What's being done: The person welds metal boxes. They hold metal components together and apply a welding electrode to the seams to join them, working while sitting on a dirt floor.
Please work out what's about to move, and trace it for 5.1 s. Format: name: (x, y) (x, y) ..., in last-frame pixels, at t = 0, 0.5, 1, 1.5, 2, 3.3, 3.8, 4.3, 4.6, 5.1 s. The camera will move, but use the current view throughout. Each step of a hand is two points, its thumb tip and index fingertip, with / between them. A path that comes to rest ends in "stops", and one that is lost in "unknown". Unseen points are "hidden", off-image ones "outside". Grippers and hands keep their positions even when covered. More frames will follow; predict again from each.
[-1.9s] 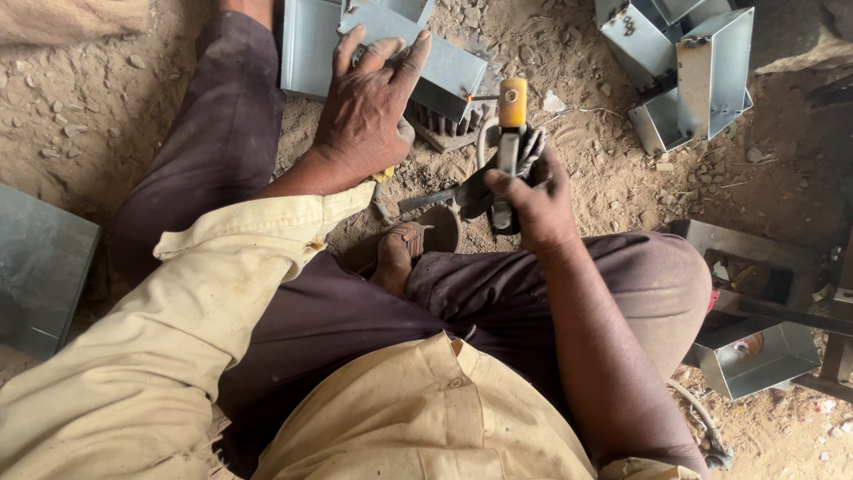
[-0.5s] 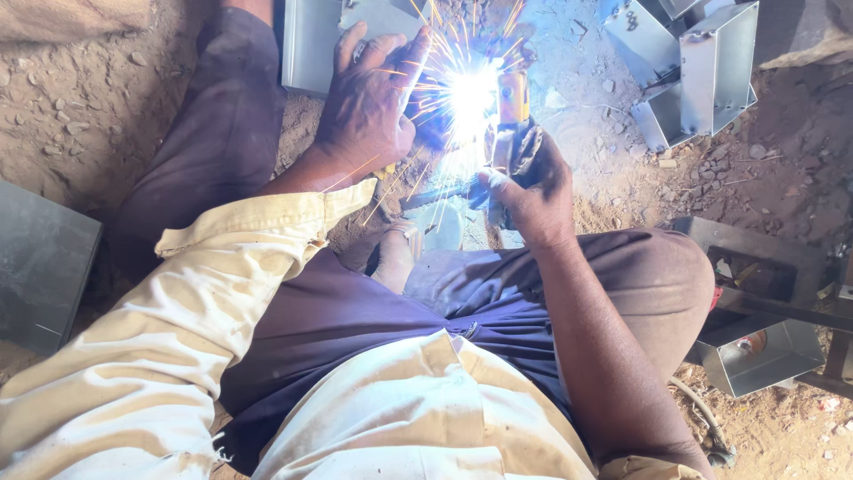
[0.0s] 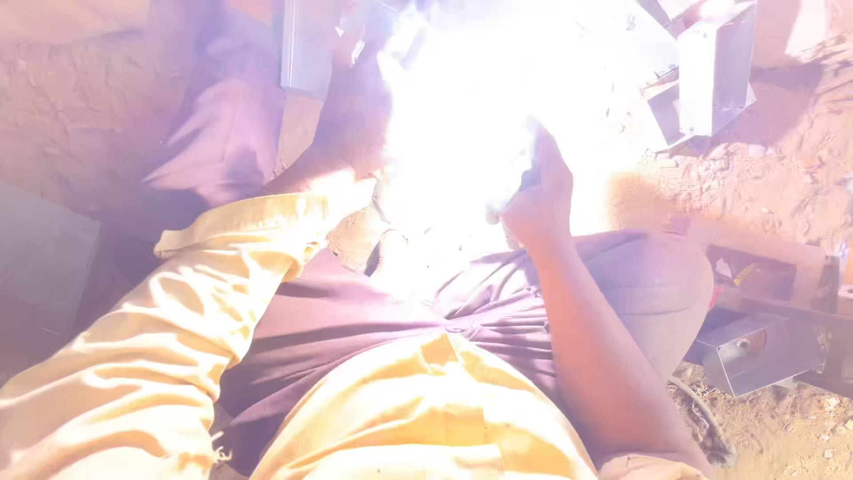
yellow and black welding electrode holder: (512, 129) (513, 119) (518, 120) (526, 106) (523, 108) (616, 202) (617, 202) (611, 192) (623, 186) (643, 162)
open sheet-metal box: (412, 54) (414, 52) (412, 50) (412, 52) (404, 46) (642, 5) (810, 49) stops
open sheet-metal box: (307, 43) (307, 43) (307, 43) (307, 43) (307, 43) (307, 43) (307, 43) (305, 39) (311, 32) (428, 53)
left hand: (397, 110)/(417, 24) (396, 112)/(417, 25) (403, 109)/(423, 22) (396, 114)/(415, 30) (400, 120)/(416, 26) outside (469, 53)/(455, 33) (342, 95)/(322, 57) (307, 65)/(301, 46) (376, 57)/(394, 49)
right hand: (484, 185)/(518, 115) (474, 157)/(526, 98) (485, 164)/(524, 107) (481, 146)/(532, 92) (481, 149)/(513, 95) (612, 185)/(614, 191) (632, 192)/(612, 187) (645, 184)/(616, 173) (638, 182)/(608, 161) (599, 185)/(631, 169)

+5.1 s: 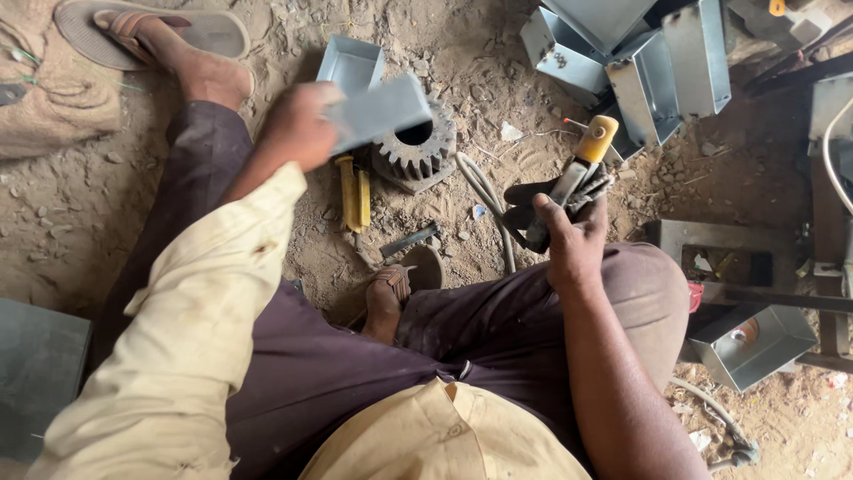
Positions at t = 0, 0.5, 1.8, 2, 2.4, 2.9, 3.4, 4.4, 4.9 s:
yellow and black welding electrode holder: (576, 173) (508, 135) (488, 118) (485, 116) (493, 116) (482, 129) (485, 128) (489, 138) (520, 127)
open sheet-metal box: (373, 112) (406, 110) (400, 106) (401, 105) (404, 105) (401, 105) (400, 104) (400, 105) (410, 103)
left hand: (325, 124)/(341, 114) (389, 96)/(388, 83) (385, 98)/(385, 74) (383, 98)/(387, 80) (382, 106)/(386, 85) (382, 100)/(386, 80) (383, 102)/(386, 84) (382, 96)/(386, 67) (393, 97)/(391, 59)
right hand: (542, 201)/(569, 181) (475, 179)/(521, 130) (465, 166)/(499, 104) (454, 160)/(497, 98) (462, 164)/(499, 111) (455, 175)/(497, 120) (471, 180)/(490, 121) (469, 190)/(500, 127) (483, 175)/(524, 128)

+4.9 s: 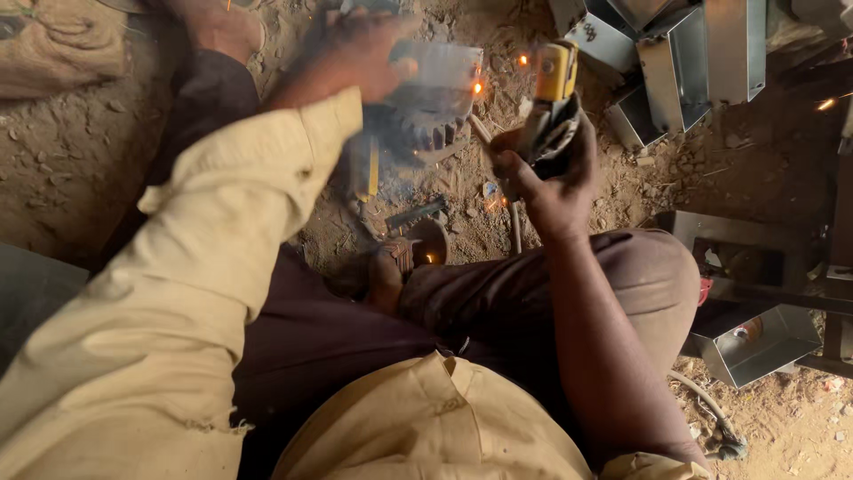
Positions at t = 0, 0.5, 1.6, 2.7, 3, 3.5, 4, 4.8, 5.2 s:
yellow and black welding electrode holder: (548, 109) (549, 109) (502, 103) (498, 102) (501, 102) (505, 102) (510, 112) (502, 110) (501, 112)
open sheet-metal box: (429, 76) (411, 77) (405, 66) (406, 63) (392, 56) (406, 64) (396, 61) (405, 65) (404, 66)
left hand: (411, 69)/(412, 26) (385, 109)/(412, 52) (402, 128)/(402, 41) (401, 126)/(401, 37) (407, 124)/(408, 42) (400, 128)/(399, 40) (408, 129)/(403, 45) (397, 126)/(397, 38) (396, 127)/(400, 43)
right hand: (504, 159)/(551, 111) (514, 153)/(549, 117) (468, 153)/(518, 93) (473, 152)/(509, 106) (509, 139)/(499, 129) (473, 149)/(525, 94) (477, 155)/(513, 96) (472, 161)/(517, 102) (473, 163)/(503, 104)

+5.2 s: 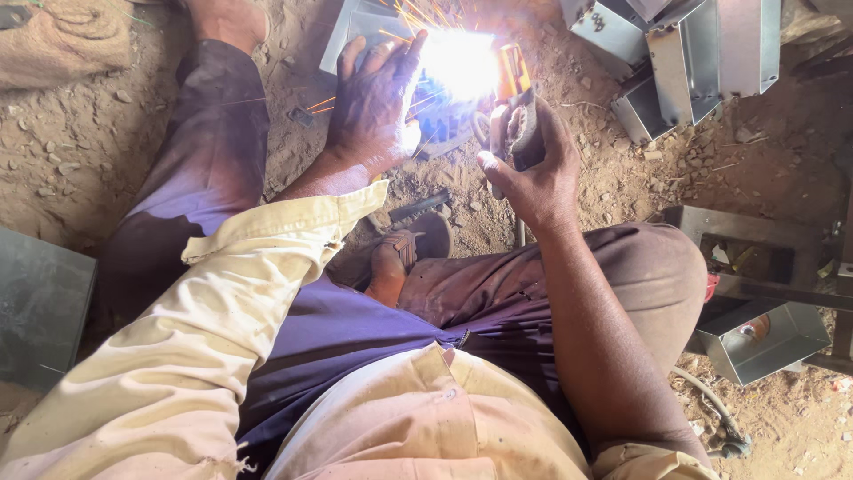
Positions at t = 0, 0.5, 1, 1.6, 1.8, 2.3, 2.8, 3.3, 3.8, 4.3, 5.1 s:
yellow and black welding electrode holder: (516, 107) (532, 85) (515, 70) (518, 72) (530, 71) (561, 69) (562, 85) (525, 99) (514, 100) (511, 101) (530, 88)
open sheet-metal box: (418, 56) (419, 51) (414, 55) (416, 54) (408, 51) (424, 58) (424, 58) (443, 38) (440, 43) stops
left hand: (407, 119)/(415, 32) (420, 114)/(413, 24) (404, 116)/(412, 31) (407, 115)/(416, 30) (427, 128)/(409, 37) (413, 89)/(429, 18) (440, 36)/(402, 27) (429, 15)/(420, 21) (430, 16)/(415, 45) (432, 20)/(416, 49) (427, 20)/(407, 59)
right hand: (485, 158)/(518, 98) (494, 140)/(527, 88) (479, 121)/(527, 65) (478, 122)/(523, 65) (486, 125)/(528, 59) (520, 118)/(559, 73) (524, 132)/(574, 80) (488, 157)/(545, 97) (485, 152)/(536, 92) (482, 151)/(532, 90) (492, 134)/(547, 79)

